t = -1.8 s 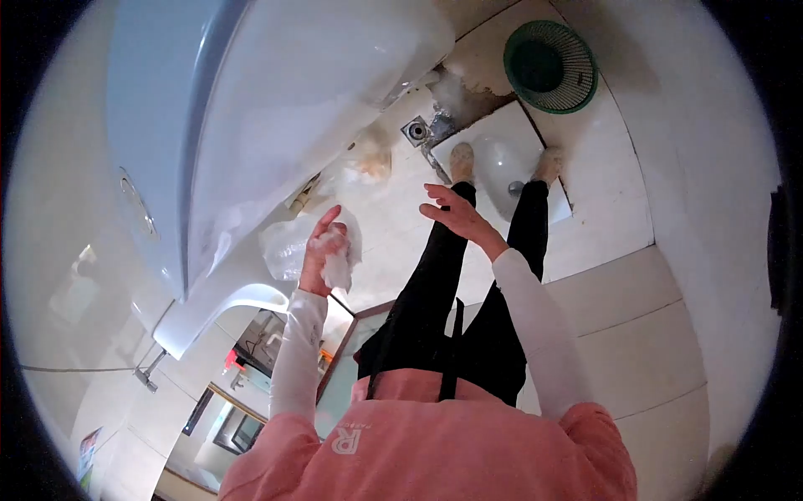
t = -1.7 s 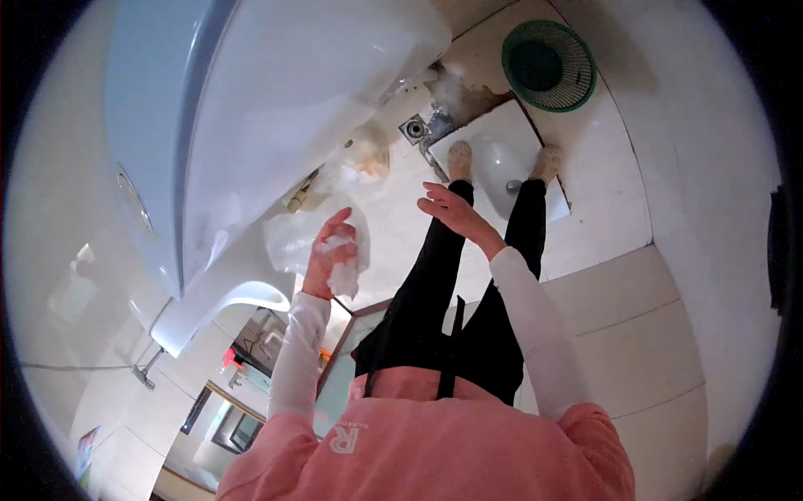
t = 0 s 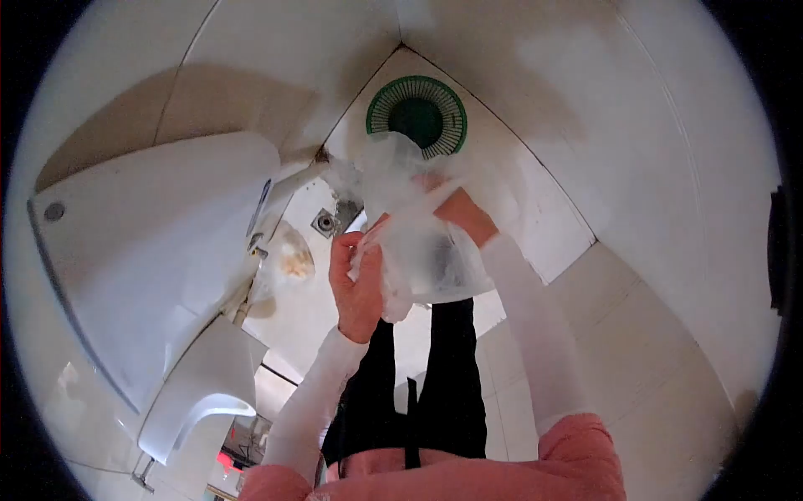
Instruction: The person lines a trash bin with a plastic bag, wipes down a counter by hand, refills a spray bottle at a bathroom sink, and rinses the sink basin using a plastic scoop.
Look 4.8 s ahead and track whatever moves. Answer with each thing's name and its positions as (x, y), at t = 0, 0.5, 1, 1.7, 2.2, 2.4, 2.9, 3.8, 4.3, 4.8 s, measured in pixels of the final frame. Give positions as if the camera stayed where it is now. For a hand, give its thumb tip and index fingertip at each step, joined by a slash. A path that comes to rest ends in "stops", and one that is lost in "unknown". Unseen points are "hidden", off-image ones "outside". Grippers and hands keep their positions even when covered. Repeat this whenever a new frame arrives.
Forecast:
clear plastic bin liner: (414, 219) (414, 148) (412, 125) (413, 120) (417, 116) (418, 117) (414, 118) (423, 123) (422, 104) (426, 103)
crumpled wad of white plastic: (393, 294) (370, 168) (369, 144) (363, 130) (363, 121) (359, 130) (374, 145) (387, 171) (418, 151) (425, 162)
left hand: (373, 244)/(369, 240) (357, 133)/(355, 132) (365, 120)/(357, 111) (360, 107)/(360, 105) (364, 98)/(368, 100) (363, 114)/(372, 114) (377, 144)/(374, 122) (384, 158)/(378, 147) (410, 138)/(396, 130) (427, 145)/(416, 138)
right hand: (421, 194)/(415, 185) (417, 135)/(411, 118) (407, 141)/(405, 117) (452, 81)/(457, 82) (445, 79)/(446, 82) (455, 94)/(453, 96) (457, 124)/(450, 112) (460, 153)/(461, 150) (441, 139)/(440, 134) (432, 151)/(430, 149)

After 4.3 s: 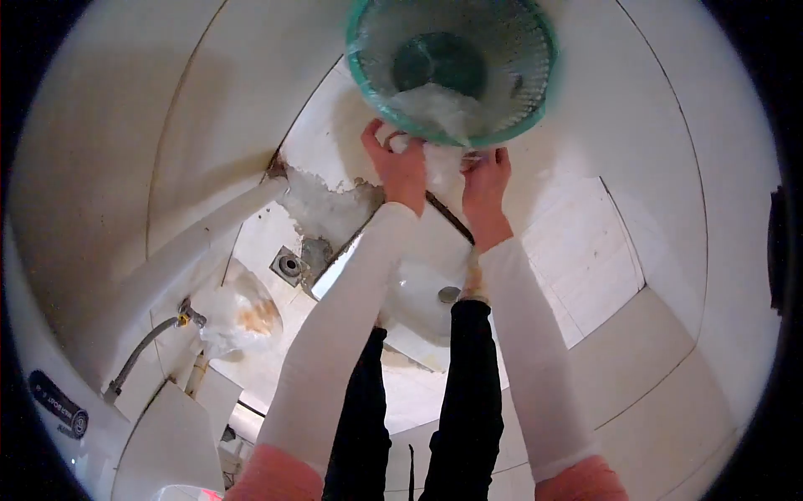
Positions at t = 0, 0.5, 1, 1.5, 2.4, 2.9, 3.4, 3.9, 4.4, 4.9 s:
clear plastic bin liner: (448, 73) (462, 72) (470, 67) (467, 66) (455, 71) (453, 72) (447, 70) (443, 74) (442, 73) (451, 67)
crumpled wad of white plastic: (437, 165) (451, 190) (456, 185) (428, 176) (398, 175) (381, 176) (393, 172) (381, 175) (388, 167) (420, 183)
left hand: (423, 140)/(395, 123) (457, 155)/(433, 138) (443, 154)/(434, 144) (435, 180)/(439, 165) (398, 159)/(399, 144) (402, 164)/(401, 156) (389, 161)/(387, 143) (389, 158)/(382, 146) (380, 149)/(380, 139) (418, 161)/(421, 151)
right hand: (482, 143)/(479, 134) (461, 164)/(458, 160) (463, 167)/(457, 155) (478, 139)/(452, 136) (427, 136)/(419, 129) (402, 147)/(397, 136) (411, 141)/(410, 133) (391, 142)/(400, 130) (402, 150)/(413, 137) (437, 157)/(430, 154)

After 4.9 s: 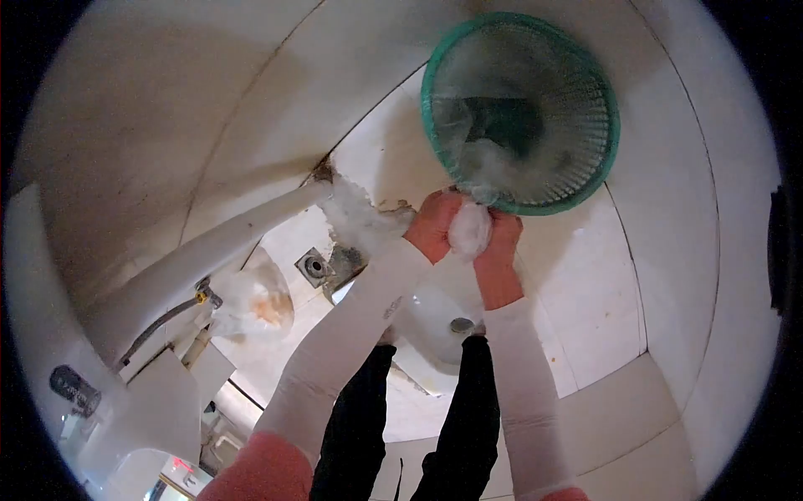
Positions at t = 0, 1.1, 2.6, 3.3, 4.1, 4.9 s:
clear trash bag with orange-stained tissues: (256, 304) (256, 304) (256, 304) (251, 328) (230, 480) (198, 479)
clear plastic bin liner: (517, 116) (507, 89) (507, 89) (507, 89) hidden hidden
crumpled wad of white plastic: (469, 229) (345, 384) outside outside outside outside
left hand: (472, 208)/(477, 199) (325, 375)/(323, 363) outside (426, 500)/(430, 497) outside outside
right hand: (487, 203)/(481, 198) (513, 488)/(512, 493) (222, 407)/(195, 376) (220, 354)/(217, 346) (202, 486)/(199, 482) (180, 478)/(181, 477)

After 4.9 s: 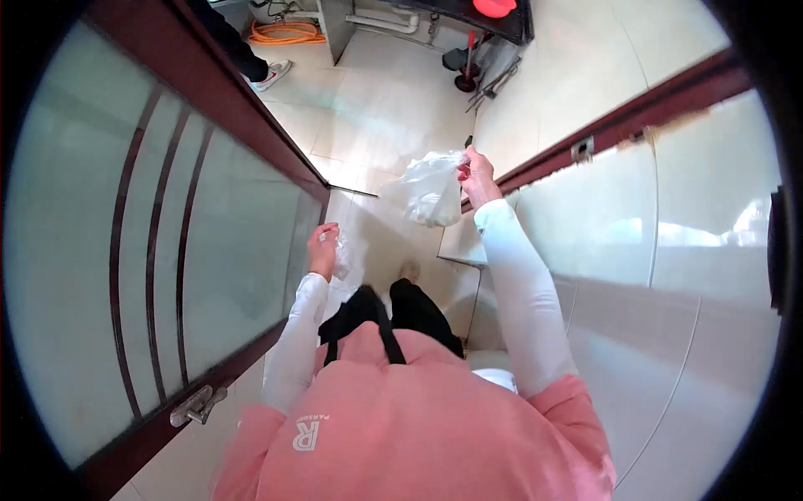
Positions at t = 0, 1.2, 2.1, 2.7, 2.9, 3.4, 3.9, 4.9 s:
clear trash bag with orange-stained tissues: (427, 190) (318, 28) (193, 82) (141, 106) (139, 107) (127, 62) (137, 51) (134, 72)
crumpled wad of white plastic: (341, 254) (305, 29) hidden hidden (111, 116) (113, 107) (117, 96) (146, 107)
left hand: (335, 229)/(336, 228) (300, 24)/(293, 25) (154, 73)/(156, 77) (114, 87)/(110, 89) (108, 110)/(105, 115) (112, 102)/(114, 104) (115, 93)/(120, 95) (143, 112)/(135, 122)
right hand: (468, 146)/(466, 154) outside/(317, 4) (162, 58)/(166, 61) (124, 86)/(127, 87) (127, 81)/(129, 83) (120, 49)/(120, 52) (136, 39)/(136, 42) (141, 51)/(144, 50)

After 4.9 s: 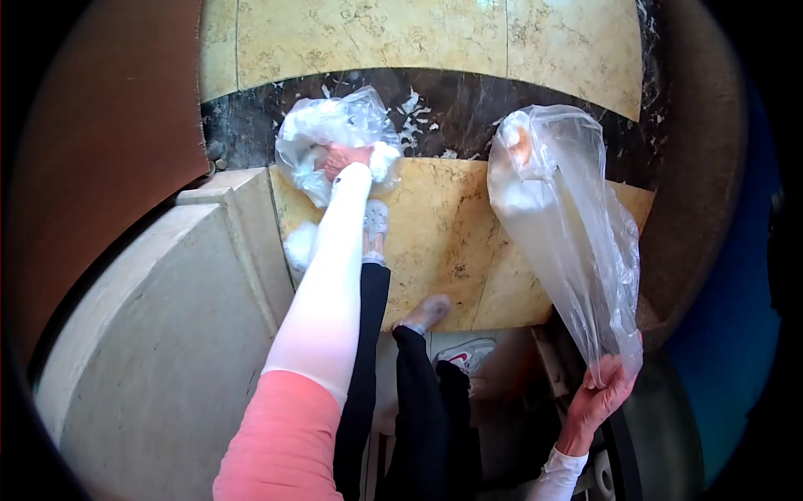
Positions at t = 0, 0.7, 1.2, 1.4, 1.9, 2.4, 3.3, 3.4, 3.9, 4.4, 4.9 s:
clear trash bag with orange-stained tissues: (561, 219) (567, 203) (547, 233) (540, 224) (525, 234) (497, 258) (497, 277) (487, 281) (522, 299) (559, 289) (400, 72)
crumpled wad of white plastic: (384, 163) (369, 281) (529, 267) hidden hidden hidden hidden hidden (498, 324) (497, 385) (253, 465)
clear trash bag with white tissues: (333, 140) (358, 163) (537, 260) (539, 229) (553, 274) (517, 271) (471, 273) (529, 311) (536, 303) (579, 291) (417, 65)
left hand: (365, 148)/(314, 140) (362, 235)/(360, 193) (558, 259)/(562, 259) (567, 235)/(560, 224) (543, 294)/(542, 283) (508, 310)/(509, 294) (510, 315)/(507, 315) (520, 320)/(520, 313) (521, 309)/(523, 293) (525, 355)/(516, 343) unknown
right hand: (631, 359)/(631, 342) (686, 320)/(668, 308) (640, 366)/(642, 330) (609, 400)/(615, 358) (625, 371)/(617, 353) (570, 385)/(564, 377) (544, 425)/(537, 430) (566, 431)/(557, 437) (604, 455)/(594, 462) (680, 454)/(663, 461) unknown

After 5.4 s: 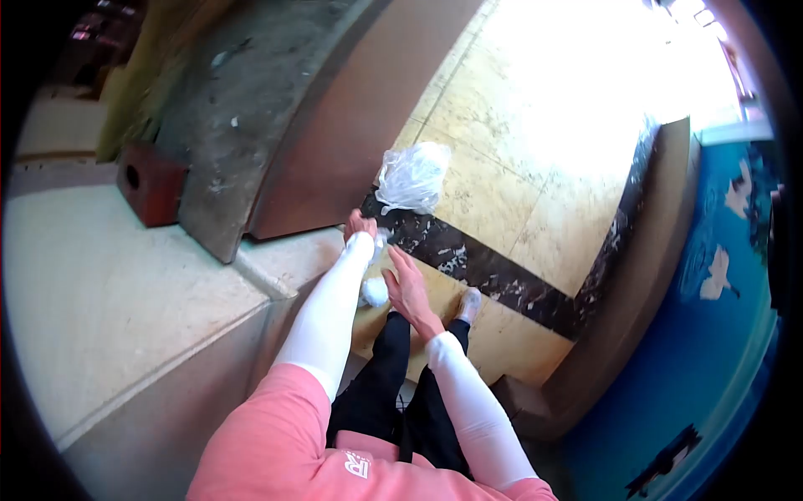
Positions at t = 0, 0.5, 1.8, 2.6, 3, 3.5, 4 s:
crumpled wad of white plastic: (379, 242) (377, 378) (94, 171) (119, 177) (104, 187) (119, 173) (94, 195)
left hand: (371, 220)/(363, 215) (351, 359)/(359, 354) (99, 184)/(104, 189) (132, 142)/(142, 160) (125, 150)/(120, 164) (131, 141)/(145, 165) (126, 118)/(107, 133)
right hand: (390, 273)/(398, 252) (579, 332)/(580, 331) (601, 221)/(600, 225) (566, 169)/(564, 173) (589, 176)/(587, 179) (581, 170)/(579, 174) (559, 150)/(558, 154)

